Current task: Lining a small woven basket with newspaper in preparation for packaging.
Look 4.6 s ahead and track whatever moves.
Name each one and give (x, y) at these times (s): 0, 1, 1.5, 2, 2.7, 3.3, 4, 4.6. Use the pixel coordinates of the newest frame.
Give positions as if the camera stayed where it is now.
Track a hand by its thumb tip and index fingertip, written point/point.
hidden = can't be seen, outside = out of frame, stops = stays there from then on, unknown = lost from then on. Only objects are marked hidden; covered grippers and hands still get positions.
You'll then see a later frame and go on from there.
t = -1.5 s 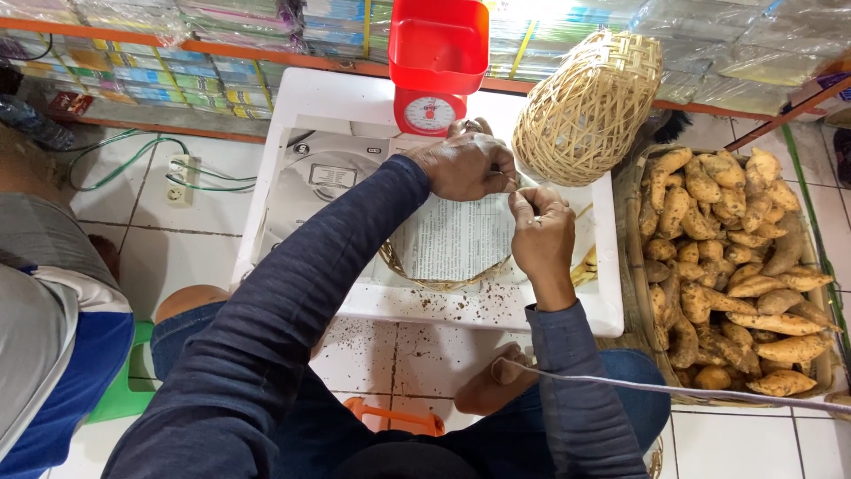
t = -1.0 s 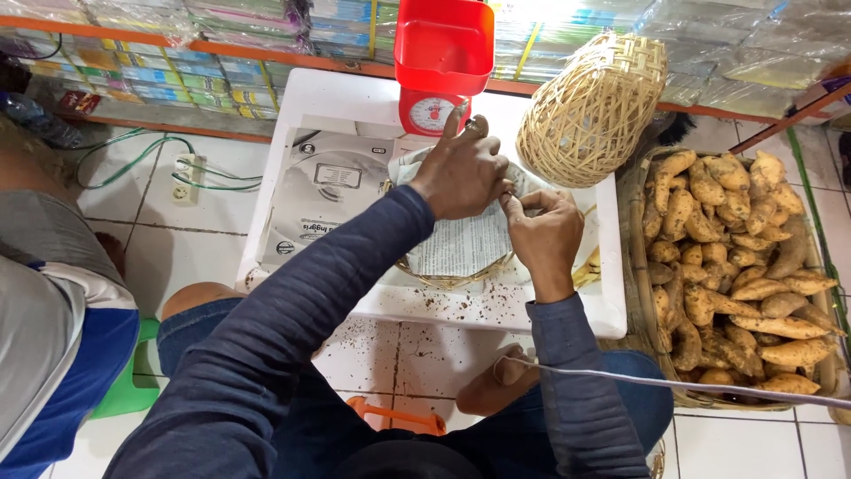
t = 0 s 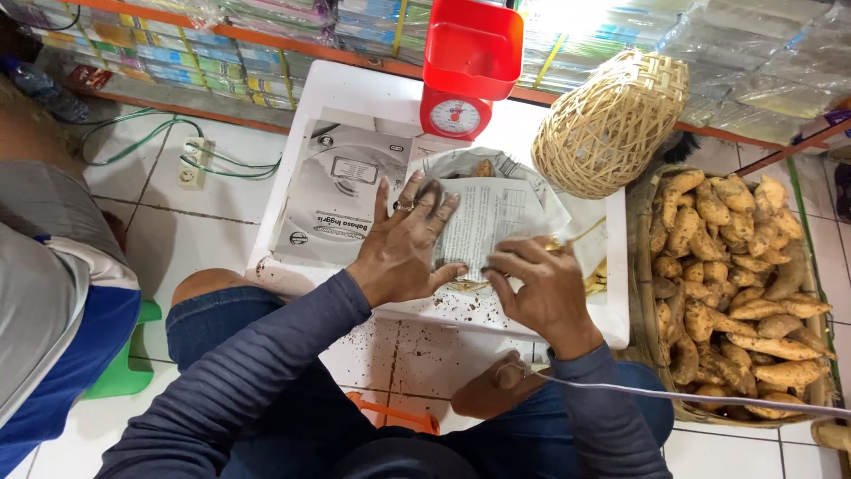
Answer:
newspaper sheet with small pictures: (492, 164) (492, 164) (492, 164) (492, 164) (502, 163) (501, 162) (509, 141) (516, 131)
left hand: (467, 272)/(453, 196) (434, 283)/(416, 267) (462, 272)/(463, 233) (472, 264)/(498, 216) (437, 149)/(400, 153) (432, 123)/(404, 117) (445, 97)/(422, 54) (462, 50)/(432, 13)
right hand: (486, 268)/(488, 264) (488, 285)/(490, 275) (488, 292)/(501, 245) (472, 271)/(494, 220) (580, 204)/(552, 222) (578, 174)/(549, 172) (598, 162)/(603, 150) (634, 123)/(632, 112)

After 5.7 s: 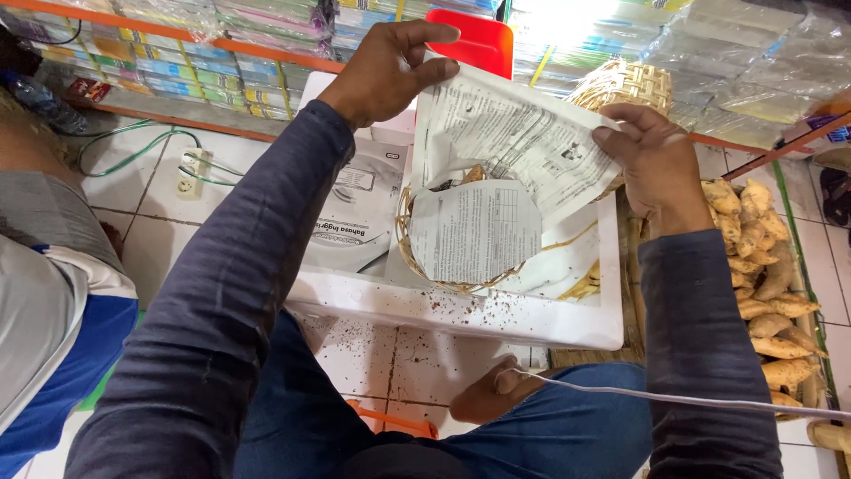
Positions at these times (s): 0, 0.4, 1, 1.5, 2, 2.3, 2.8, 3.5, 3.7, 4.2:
small round woven basket: (469, 233) (469, 233) (469, 235) (476, 229) (467, 216) (465, 210) (452, 212) (448, 219) (441, 218) (441, 218)
newspaper sheet with dense text: (475, 232) (475, 232) (473, 234) (484, 221) (474, 201) (473, 194) (452, 201) (438, 205) (436, 188) hidden
newspaper sheet with small pictures: (508, 136) (509, 144) (515, 146) (494, 122) (425, 158) (422, 177) (380, 199) (445, 261) (447, 240) (450, 204)
left hand: (454, 66)/(459, 38) (435, 121)/(409, 113) (405, 218)/(401, 225) (395, 183)/(405, 170) (403, 233)/(407, 221) (419, 290)/(417, 255) (370, 170)/(372, 152) (367, 226)/(367, 184) (376, 251)/(372, 198) (379, 228)/(388, 206)
right hand: (597, 135)/(605, 113) (599, 151)/(617, 134) (489, 250)/(501, 252) (514, 256)/(510, 253) (554, 205)/(551, 194) (547, 214)/(538, 206) (518, 208)/(514, 188) (556, 245)/(520, 198) (578, 266)/(525, 219) (518, 239)/(511, 227)

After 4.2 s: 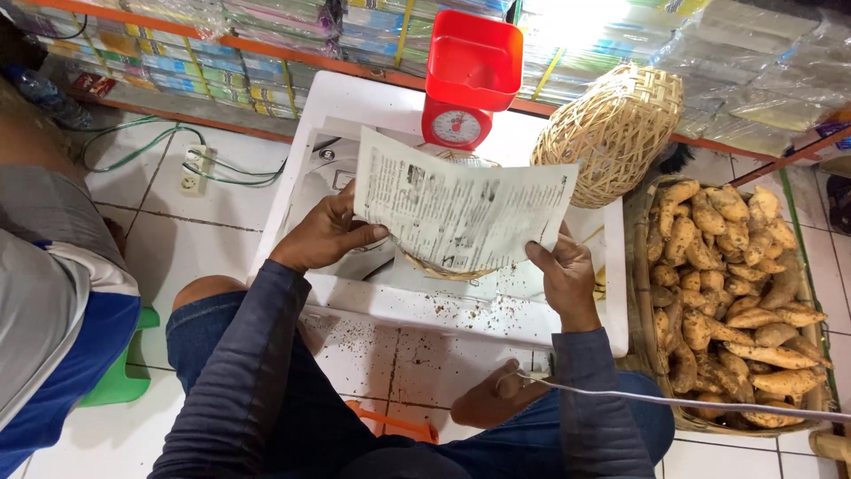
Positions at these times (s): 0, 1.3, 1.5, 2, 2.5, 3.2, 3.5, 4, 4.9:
left hand: (391, 234)/(401, 211) (470, 257)/(480, 217) (472, 260)/(486, 216) (428, 295)/(442, 253) (388, 253)/(402, 242) (380, 248)/(397, 239) (376, 242)/(389, 236) (370, 233)/(373, 230) (383, 235)/(375, 229)
right hand: (530, 247)/(523, 234) (524, 247)/(533, 253) (528, 246)/(546, 238) (511, 267)/(494, 258) (531, 270)/(519, 263) (520, 269)/(513, 263) (520, 265)/(507, 258) (526, 267)/(516, 259) (559, 226)/(551, 219)

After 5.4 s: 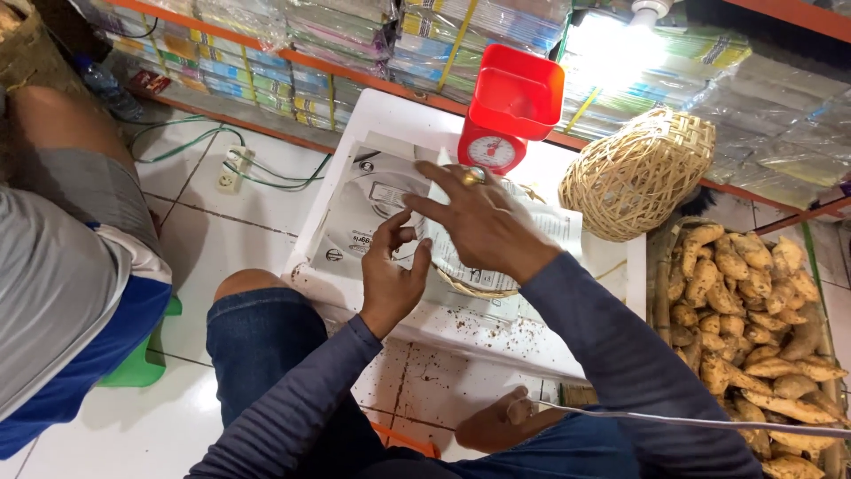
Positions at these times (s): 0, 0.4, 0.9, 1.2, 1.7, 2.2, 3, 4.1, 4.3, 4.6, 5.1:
left hand: (425, 244)/(408, 215) (420, 243)/(399, 212) (428, 244)/(412, 223) (436, 254)/(414, 234) (439, 262)/(422, 243) (447, 260)/(441, 241) (455, 265)/(437, 252) (440, 245)/(423, 208) (441, 243)/(422, 208) (445, 242)/(427, 205) (440, 242)/(420, 202)
right hand: (456, 225)/(411, 204) (423, 220)/(416, 208) (412, 212)/(407, 208) (431, 217)/(429, 205) (470, 200)/(456, 185) (434, 196)/(410, 171) (444, 202)/(416, 157) (471, 214)/(464, 179) (456, 273)/(456, 263) (449, 285)/(450, 272) (447, 289)/(453, 289)

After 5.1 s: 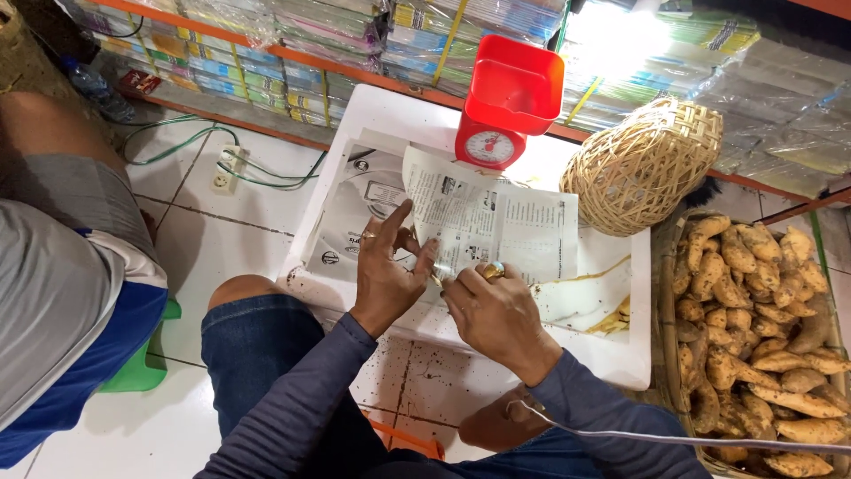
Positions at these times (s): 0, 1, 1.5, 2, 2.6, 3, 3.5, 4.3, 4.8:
left hand: (436, 246)/(414, 204) (424, 224)/(414, 223) (418, 217)/(413, 231) (424, 225)/(414, 232) (412, 211)/(414, 220) (393, 179)/(398, 192) (426, 226)/(418, 235) (419, 229)/(403, 208) (427, 232)/(427, 224)
right hand: (443, 294)/(450, 293) (440, 312)/(443, 286) (435, 302)/(433, 286) (429, 292)/(435, 268) (425, 285)/(425, 274) (426, 284)/(425, 274) (425, 288)/(429, 269) (444, 187)/(428, 158) (423, 184)/(405, 155)

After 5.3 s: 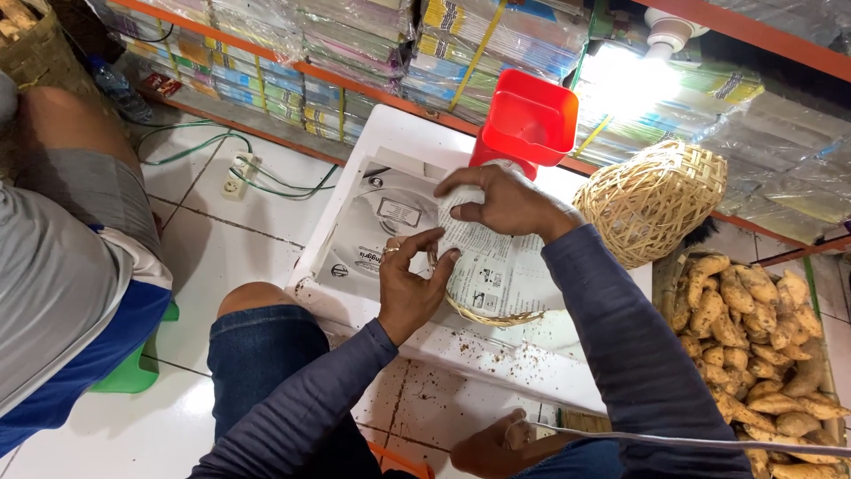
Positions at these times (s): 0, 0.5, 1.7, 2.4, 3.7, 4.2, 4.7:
left hand: (452, 251)/(443, 232) (452, 249)/(449, 235) (444, 245)/(445, 255) (443, 245)/(442, 256) (469, 218)/(477, 210) (472, 218)/(475, 208) (470, 219)/(463, 218)
right hand: (452, 207)/(434, 186) (465, 247)/(449, 214) (456, 228)/(443, 198) (455, 221)/(456, 222) (480, 213)/(473, 199) (486, 213)/(477, 198) (484, 213)/(476, 209)

